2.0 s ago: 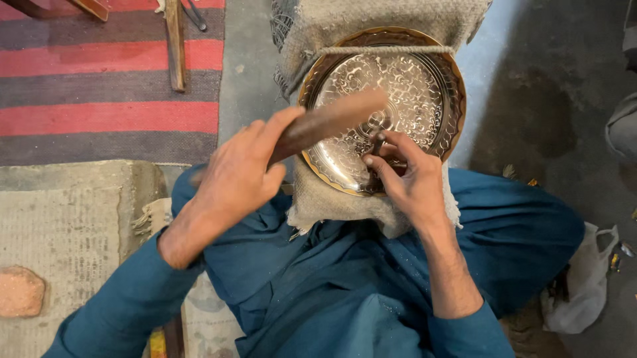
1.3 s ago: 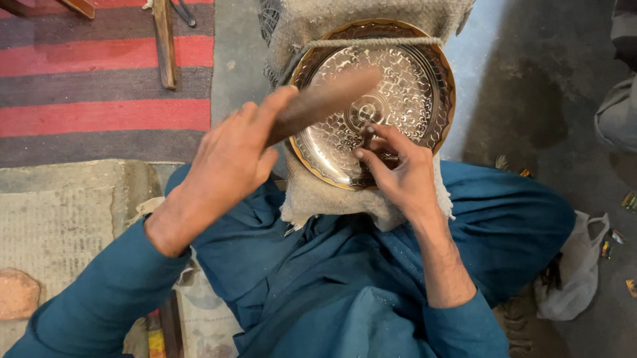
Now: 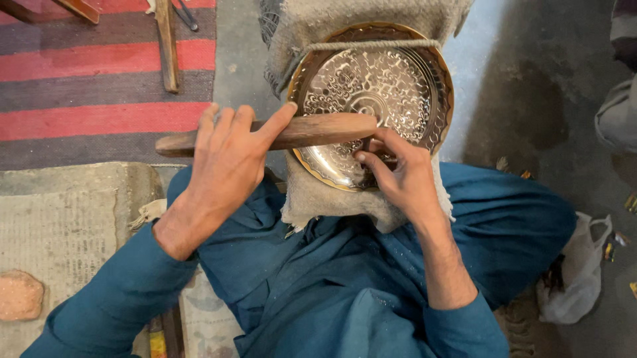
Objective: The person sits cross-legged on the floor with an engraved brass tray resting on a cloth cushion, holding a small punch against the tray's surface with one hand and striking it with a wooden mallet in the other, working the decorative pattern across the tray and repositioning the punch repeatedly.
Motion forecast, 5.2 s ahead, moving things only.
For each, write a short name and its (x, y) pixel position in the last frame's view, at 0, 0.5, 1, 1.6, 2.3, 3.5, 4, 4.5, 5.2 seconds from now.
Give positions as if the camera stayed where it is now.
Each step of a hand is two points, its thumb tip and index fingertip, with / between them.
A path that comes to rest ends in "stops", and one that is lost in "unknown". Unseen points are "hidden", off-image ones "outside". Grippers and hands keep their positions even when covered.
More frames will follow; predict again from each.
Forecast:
wooden mallet stick: (269, 135) (278, 133) (296, 105) (276, 280) (279, 272) (279, 272) (277, 272) (255, 268) (246, 188)
small metal punch: (365, 143) (389, 135) (391, 132) (500, 120) (457, 142) (445, 139) (345, 155) (305, 171) (305, 175)
engraved brass tray: (368, 106) (368, 106) (368, 106) (368, 106) (361, 122) (310, 150) stops
left hand: (259, 144)/(289, 100) (275, 146)/(308, 95) (277, 126)/(317, 72) (268, 294)/(285, 262) (316, 177)/(301, 167) (190, 160)/(186, 158) (269, 287)/(260, 270) (233, 286)/(246, 268) (240, 211)/(232, 173)
right hand: (361, 157)/(366, 132) (382, 149)/(390, 123) (386, 146)/(392, 123) (489, 116)/(503, 111) (450, 130)/(459, 122) (436, 133)/(445, 123) (345, 169)/(347, 144) (309, 182)/(300, 160) (310, 184)/(302, 165)

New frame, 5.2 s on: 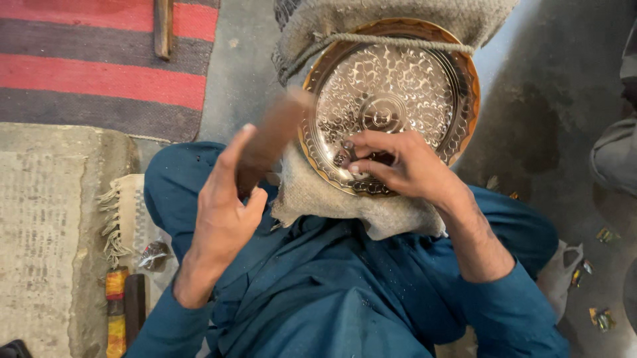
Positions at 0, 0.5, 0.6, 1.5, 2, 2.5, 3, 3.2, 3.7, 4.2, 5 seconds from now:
wooden mallet stick: (252, 164) (254, 164) (247, 156) (258, 163) (250, 159) (254, 165) (255, 159) (263, 144) (261, 134) (270, 130) (268, 130)
left hand: (258, 190)/(261, 134) (254, 191)/(249, 135) (253, 187)/(245, 130) (250, 186)/(257, 133) (249, 185)/(257, 133) (244, 186)/(252, 139) (251, 186)/(257, 133) (251, 170)/(268, 115) (246, 166)/(263, 109) (248, 162)/(274, 110) (248, 161)/(272, 115)

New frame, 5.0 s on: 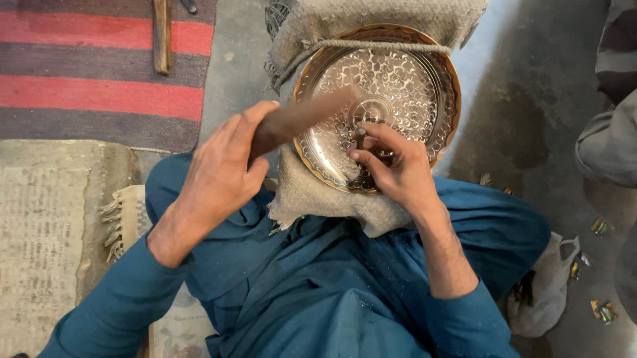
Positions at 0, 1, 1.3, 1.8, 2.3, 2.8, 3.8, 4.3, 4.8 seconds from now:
wooden mallet stick: (271, 132) (251, 142) (258, 146) (261, 130) (271, 126) (263, 133) (264, 128) (270, 121) (262, 124)
left hand: (254, 156)/(277, 108) (242, 154)/(266, 110) (255, 168)/(264, 119) (254, 132)/(298, 94) (254, 150)/(275, 100) (255, 140)/(298, 96) (259, 135)/(290, 96) (257, 137)/(287, 91) (249, 150)/(268, 100)

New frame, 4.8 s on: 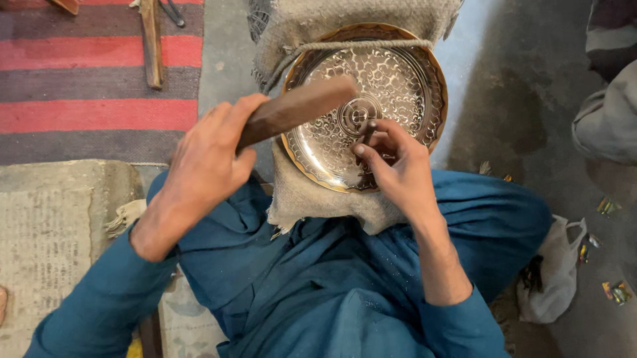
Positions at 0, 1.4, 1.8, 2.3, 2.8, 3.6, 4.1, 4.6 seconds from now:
wooden mallet stick: (259, 124) (283, 115) (260, 121) (286, 113) (255, 122) (269, 132) (279, 116) (251, 106)
small metal punch: (365, 136) (364, 144) (363, 145) (363, 143) (361, 145) (371, 150) stops
left hand: (248, 151)/(262, 100) (262, 141)/(290, 78) (260, 130)/(297, 87) (259, 135)/(289, 89) (249, 128)/(288, 91) (251, 154)/(272, 105) (259, 140)/(294, 86) (259, 115)/(296, 84)
right hand: (358, 149)/(364, 127) (356, 153)/(370, 132) (355, 151)/(365, 133) (355, 153)/(366, 131) (357, 154)/(364, 135) (362, 159)/(370, 140) (357, 163)/(371, 147) (359, 161)/(374, 148)

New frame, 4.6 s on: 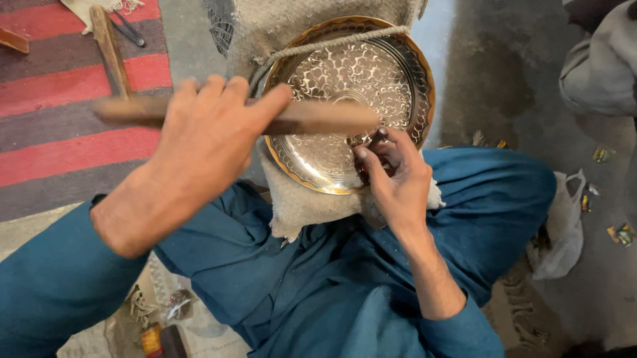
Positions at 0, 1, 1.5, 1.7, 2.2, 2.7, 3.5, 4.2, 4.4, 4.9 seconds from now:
wooden mallet stick: (241, 113) (261, 119) (294, 110) (288, 110) (287, 99) (253, 165) (261, 144) (250, 156) (251, 156) (260, 138)
small metal punch: (374, 141) (369, 144) (369, 142) (369, 142) (367, 143) (355, 141) (351, 142) stops
left hand: (250, 121)/(285, 81) (262, 123)/(303, 83) (261, 121)/(301, 79) (261, 123)/(299, 80) (261, 122)/(297, 72) (250, 186)/(259, 133) (250, 168)/(258, 106) (240, 161)/(268, 114) (241, 162)/(266, 114) (242, 162)/(263, 111)
right hand: (363, 150)/(376, 133) (360, 152)/(375, 131) (360, 152)/(374, 132) (359, 153)/(374, 133) (358, 154)/(370, 133) (351, 158)/(348, 133) stops

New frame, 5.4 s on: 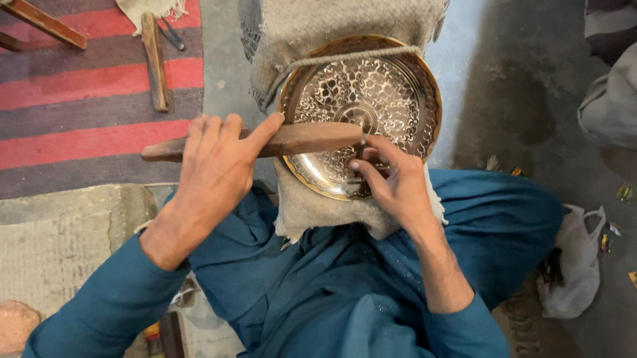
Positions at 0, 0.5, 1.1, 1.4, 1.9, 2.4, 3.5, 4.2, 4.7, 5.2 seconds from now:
wooden mallet stick: (255, 142) (263, 119) (273, 305) (289, 317) (289, 317) (289, 317) (269, 311) (248, 240) (229, 239) (222, 231)
small metal punch: (358, 152) (358, 150) (488, 141) hidden hidden hidden (348, 155) (329, 167) stops
engraved brass tray: (358, 117) (358, 117) (358, 117) (360, 118) (358, 121) (355, 120) (348, 126) stops
left hand: (244, 150)/(277, 108) (256, 149)/(274, 94) (272, 318)/(289, 281) (275, 215)/(272, 204) (287, 138)/(278, 123) (328, 175)/(255, 131) (280, 304)/(275, 288) (273, 242)/(259, 219) (254, 229)/(236, 182) (248, 228)/(230, 182)
right hand: (354, 164)/(361, 137) (354, 164)/(358, 137) (484, 134)/(486, 129) (447, 88)/(438, 93) (426, 121)/(422, 127) (408, 183)/(427, 182) (350, 173)/(344, 151) (335, 180)/(322, 155) (331, 187)/(320, 166) (331, 182)/(324, 157)

